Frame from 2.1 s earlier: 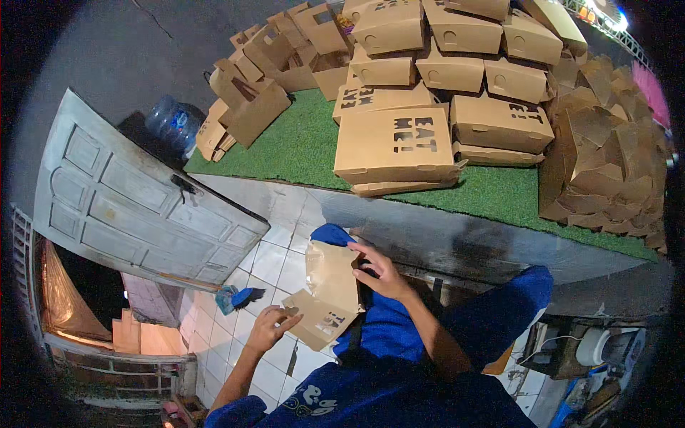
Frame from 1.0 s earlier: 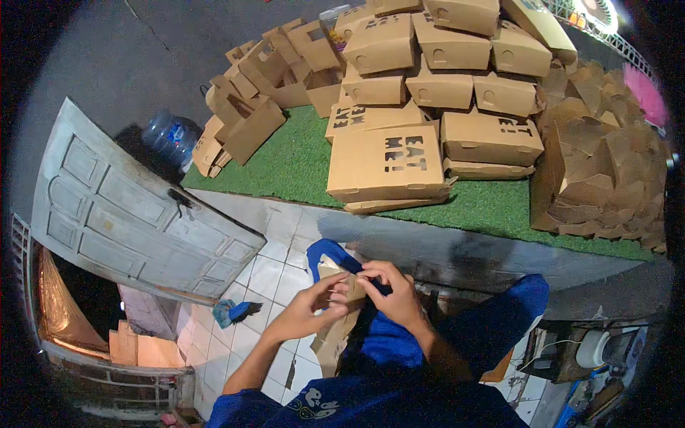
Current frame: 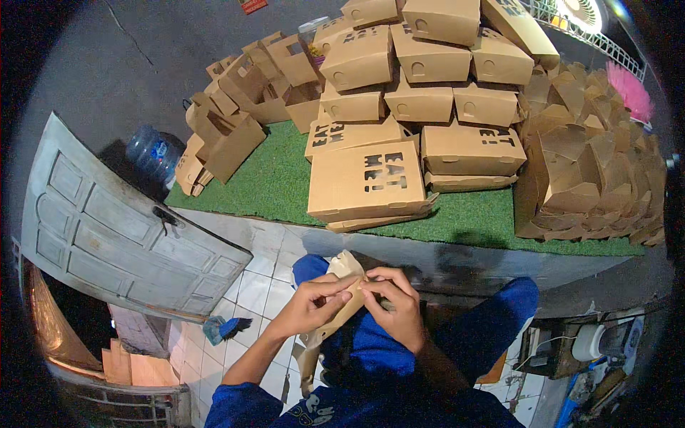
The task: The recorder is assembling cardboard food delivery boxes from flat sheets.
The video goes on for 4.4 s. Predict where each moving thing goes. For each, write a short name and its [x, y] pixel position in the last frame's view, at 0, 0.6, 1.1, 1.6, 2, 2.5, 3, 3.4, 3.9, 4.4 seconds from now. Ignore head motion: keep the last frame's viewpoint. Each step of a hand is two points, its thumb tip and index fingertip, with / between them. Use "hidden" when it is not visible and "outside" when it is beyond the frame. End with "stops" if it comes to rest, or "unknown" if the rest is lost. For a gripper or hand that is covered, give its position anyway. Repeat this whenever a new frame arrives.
brown cardboard "EAT ME!" food box: [337, 310] [330, 304] [323, 313] [324, 289] [348, 301] [361, 305] [369, 299] [385, 299] [360, 309] [359, 302]
left hand: [350, 298]/[359, 276] [328, 317]/[332, 296] [321, 365]/[342, 350] [343, 339]/[346, 328] [352, 353]/[354, 349] [370, 361]/[371, 359] [374, 356]/[376, 338] [371, 359]/[376, 331] [364, 349]/[373, 325] [360, 348]/[370, 319]
right hand: [368, 292]/[366, 284] [360, 293]/[356, 285] [362, 301]/[364, 287] [357, 351]/[355, 344] [362, 365]/[357, 354] [382, 359]/[385, 351] [384, 352]/[385, 345] [386, 354]/[402, 313] [387, 329]/[387, 317] [378, 334]/[378, 324]

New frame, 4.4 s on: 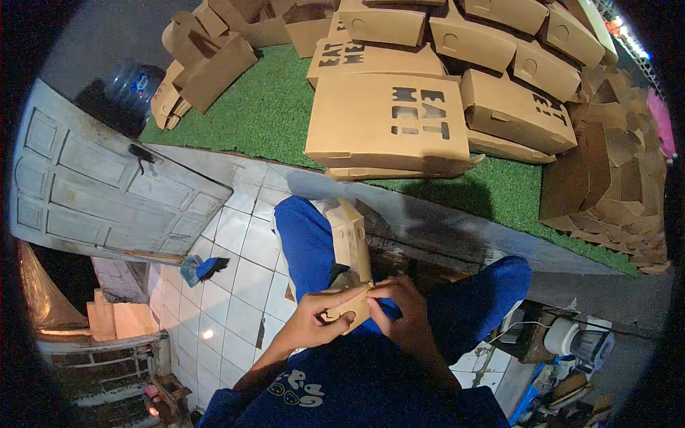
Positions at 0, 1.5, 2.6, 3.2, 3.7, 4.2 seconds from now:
brown cardboard "EAT ME!" food box: [352, 263] [310, 300] [313, 309] [318, 281] [329, 270] [331, 274]
left hand: [349, 317]/[363, 285] [306, 279]/[311, 262] [333, 300]/[333, 275] [328, 325]/[328, 315] [311, 344]/[312, 328] [295, 303]/[297, 291]
right hand: [370, 303]/[371, 293] [341, 312]/[335, 281] [346, 295]/[348, 288] [364, 274]/[363, 245] [393, 258]/[375, 240] [395, 289]/[380, 263]

